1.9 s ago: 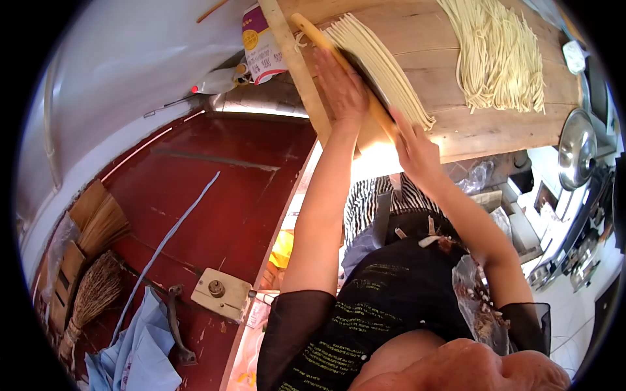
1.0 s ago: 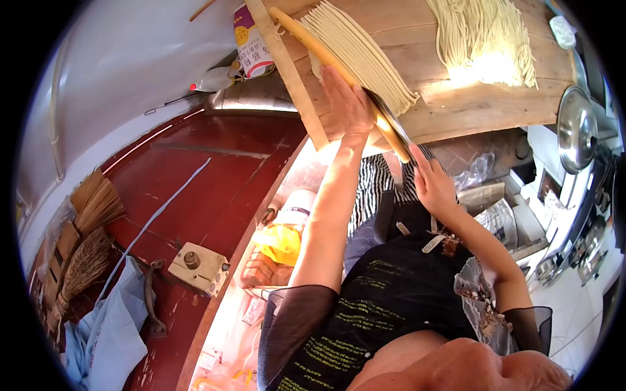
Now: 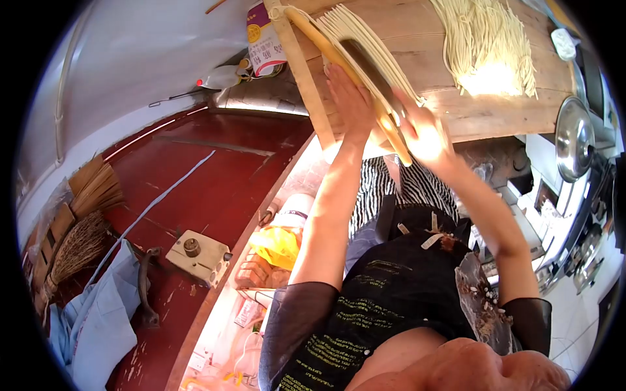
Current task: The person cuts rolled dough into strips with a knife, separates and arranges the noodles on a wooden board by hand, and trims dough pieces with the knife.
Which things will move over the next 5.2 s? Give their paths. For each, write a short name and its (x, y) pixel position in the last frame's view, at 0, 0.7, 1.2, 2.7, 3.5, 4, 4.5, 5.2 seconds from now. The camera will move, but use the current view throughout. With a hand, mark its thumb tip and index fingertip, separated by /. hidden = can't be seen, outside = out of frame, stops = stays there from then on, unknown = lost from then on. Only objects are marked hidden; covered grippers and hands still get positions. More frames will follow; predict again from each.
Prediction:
knife with wooden handle: (373, 76) (376, 93) (308, 14) (321, 8) (551, 88) stops
long wooden rolling pin: (354, 78) (352, 74) (353, 73) (346, 74) (337, 77) stops
bunch of cut noodles: (379, 51) (379, 51) (379, 51) (379, 51) (361, 61) (369, 62) (361, 49) (396, 25)
left hand: (362, 84)/(335, 65) (341, 56)/(314, 39) (354, 70)/(322, 52) (342, 64)/(313, 46) (416, 128)/(395, 103) (432, 121)/(405, 100) (392, 68)/(399, 77) (417, 71)/(414, 70)
right hand: (404, 118)/(397, 90) (406, 150)/(401, 121) (340, 37)/(329, 14) (359, 38)/(351, 13) (535, 107)/(543, 94) (443, 79)/(438, 63) (388, 68)/(396, 75) (423, 66)/(422, 64)

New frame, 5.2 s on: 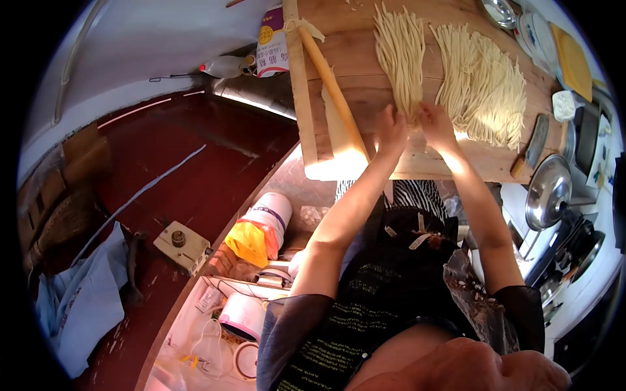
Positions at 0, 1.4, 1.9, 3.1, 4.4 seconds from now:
bunch of cut noodles: (404, 61) (424, 60) (427, 64) (452, 72) (419, 77)
left hand: (411, 111)/(409, 109) (428, 116)/(427, 109) (411, 101)/(401, 99) (392, 53)/(400, 32) (400, 59)/(391, 51)
right hand: (418, 108)/(417, 105) (417, 86)/(415, 99) (423, 86)/(423, 89) (445, 49)/(443, 57) (435, 74)/(433, 63)

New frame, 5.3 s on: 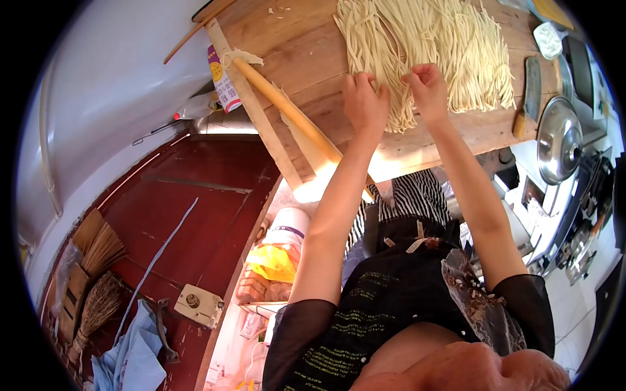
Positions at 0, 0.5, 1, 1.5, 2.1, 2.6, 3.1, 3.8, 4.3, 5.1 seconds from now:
left hand: (381, 87)/(371, 81) (375, 85)/(371, 83) (366, 86)/(362, 84) (376, 78)/(376, 83) (350, 78)/(354, 78) (379, 76)/(382, 84) (363, 78)/(367, 79) (408, 90)/(406, 94) (418, 120)/(407, 102) (377, 82)/(368, 60)
right hand: (409, 70)/(410, 66) (395, 72)/(392, 78) (386, 74)/(389, 82) (383, 83)/(386, 86) (404, 75)/(401, 78) (394, 87)/(397, 91) (395, 99)/(399, 100) (398, 72)/(404, 82) (411, 11)/(403, 3) (396, 48)/(392, 41)

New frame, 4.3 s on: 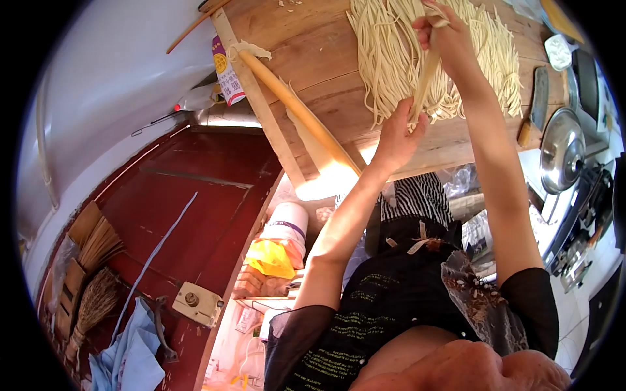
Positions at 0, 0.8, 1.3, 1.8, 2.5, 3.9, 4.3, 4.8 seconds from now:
long wooden rolling pin: (302, 114) (302, 114) (302, 114) (302, 114) (302, 114) (302, 114) (302, 114) (312, 123)
small ragged dough scrap: (249, 49) (249, 49) (249, 49) (249, 49) (249, 49) hidden (291, 19) (292, 25)
left hand: (427, 124)/(417, 105) (387, 83)/(380, 60) (376, 85)/(363, 66) (397, 109)/(392, 90) (391, 110)/(375, 88) (266, 44)/(249, 33) (295, 40)/(280, 29) (314, 114)/(276, 103)
right hand: (427, 14)/(419, 4) (409, 49)/(406, 42) (379, 52)/(390, 50) (378, 47)/(389, 38) (394, 50)/(404, 42) (505, 140)/(515, 138) (518, 136)/(529, 137) (526, 132)/(534, 137)

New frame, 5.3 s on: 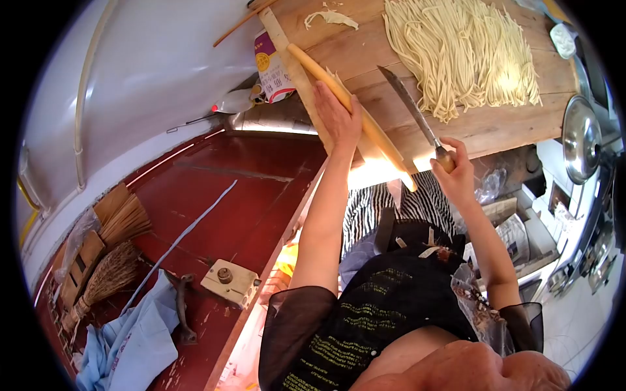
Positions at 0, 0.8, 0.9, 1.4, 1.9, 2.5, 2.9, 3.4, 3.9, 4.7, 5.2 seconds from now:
knife with wooden handle: (413, 110) (401, 139) (397, 144) (398, 155) (352, 107) (375, 135) (354, 120) (360, 126) (379, 157) (364, 144) (323, 101)
left hand: (355, 99)/(319, 83) (360, 108)/(331, 93) (360, 109)/(332, 93) (359, 109)/(334, 93) (366, 116)/(338, 98) (363, 119)/(338, 101) (360, 121)/(336, 103) stops
right hand: (434, 162)/(442, 141) (421, 178)/(424, 154) (417, 183)/(420, 159) (422, 201)/(420, 179) (384, 118)/(377, 90) (402, 179)/(399, 155) (386, 133)/(379, 109) (390, 167)/(386, 140) (411, 190)/(406, 167) (401, 173)/(395, 150) (356, 126)/(351, 104)

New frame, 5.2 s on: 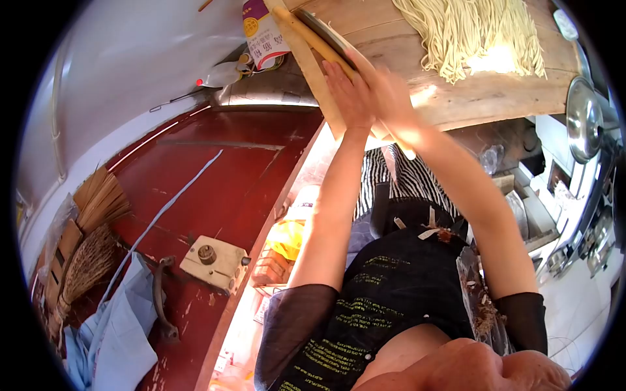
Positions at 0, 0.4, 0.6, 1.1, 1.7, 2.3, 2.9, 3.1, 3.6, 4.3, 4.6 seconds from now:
knife with wooden handle: (327, 35) (392, 120) (389, 117) (355, 67) (320, 40) (357, 87) (387, 132) (347, 85) (383, 132) (373, 116) (352, 106)
long wooden rolling pin: (350, 75) (349, 79) (347, 77) (347, 80) (345, 80) (342, 80) (339, 84) (337, 84) (337, 86) (336, 90) (332, 89)
left hand: (358, 78)/(333, 60) (353, 86)/(334, 65) (355, 86)/(333, 65) (350, 91)/(336, 67) (354, 84)/(335, 67) (349, 90)/(330, 71) (350, 91)/(328, 73) (351, 91)/(330, 73) (347, 93)/(324, 76) (344, 95)/(321, 79) (344, 97)/(322, 79)
right hand: (359, 79)/(353, 55) (421, 169)/(420, 144) (417, 166)/(413, 142) (391, 104)/(382, 77) (348, 70)/(343, 43) (388, 135)/(382, 109) (413, 184)/(410, 160) (381, 134)/(374, 110) (412, 182)/(408, 158) (404, 162)/(399, 136) (383, 152)/(378, 128)

